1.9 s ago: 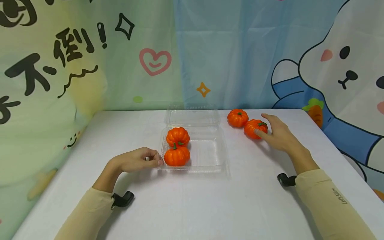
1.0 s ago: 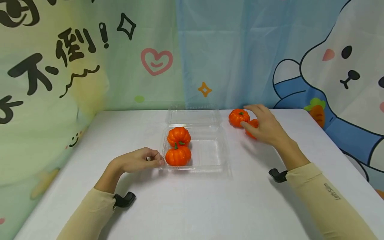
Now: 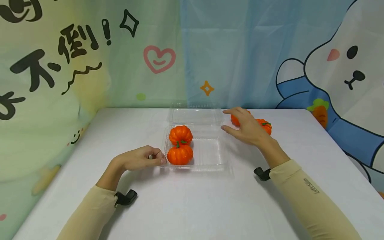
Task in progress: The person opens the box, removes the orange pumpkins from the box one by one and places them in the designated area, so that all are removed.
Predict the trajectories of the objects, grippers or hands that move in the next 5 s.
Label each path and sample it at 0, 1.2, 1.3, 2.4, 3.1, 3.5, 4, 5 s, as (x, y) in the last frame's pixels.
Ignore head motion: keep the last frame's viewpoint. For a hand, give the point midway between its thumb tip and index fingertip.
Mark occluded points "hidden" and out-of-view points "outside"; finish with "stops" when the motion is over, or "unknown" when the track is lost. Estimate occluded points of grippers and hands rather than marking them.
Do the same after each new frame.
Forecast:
right hand: (227, 120) (204, 125) (202, 126) (190, 132) (188, 135) (187, 137) (188, 138) (193, 136)

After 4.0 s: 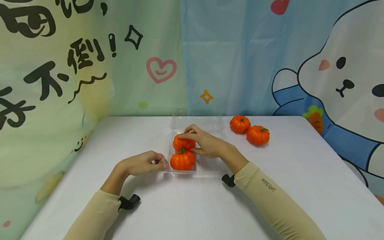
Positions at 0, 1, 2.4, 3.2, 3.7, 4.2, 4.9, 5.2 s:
small orange pumpkin: (184, 143) (189, 139) (217, 130) (245, 128) (263, 131) (278, 136) (284, 144) (282, 146)
right hand: (189, 144) (194, 141) (222, 132) (251, 132) (267, 133) (282, 137) (290, 143) (288, 143)

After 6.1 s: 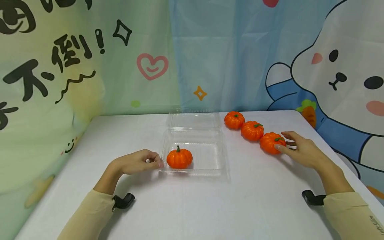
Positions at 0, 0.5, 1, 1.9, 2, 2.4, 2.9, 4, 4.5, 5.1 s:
right hand: (280, 139) (277, 134) (268, 131) (251, 130) (248, 130) (236, 131) (222, 135) (199, 145) (194, 148) (188, 152)

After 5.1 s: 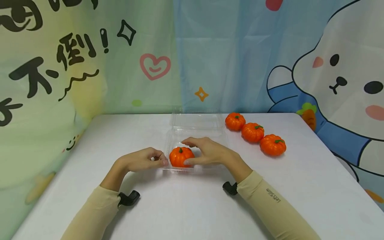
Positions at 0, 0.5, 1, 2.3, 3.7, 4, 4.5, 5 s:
small orange pumpkin: (182, 157) (182, 155) (191, 150) (217, 136) (266, 140) (274, 143) (288, 151) (301, 156)
right hand: (189, 152) (187, 154) (193, 151) (221, 139) (268, 143) (277, 146) (291, 152) (304, 155)

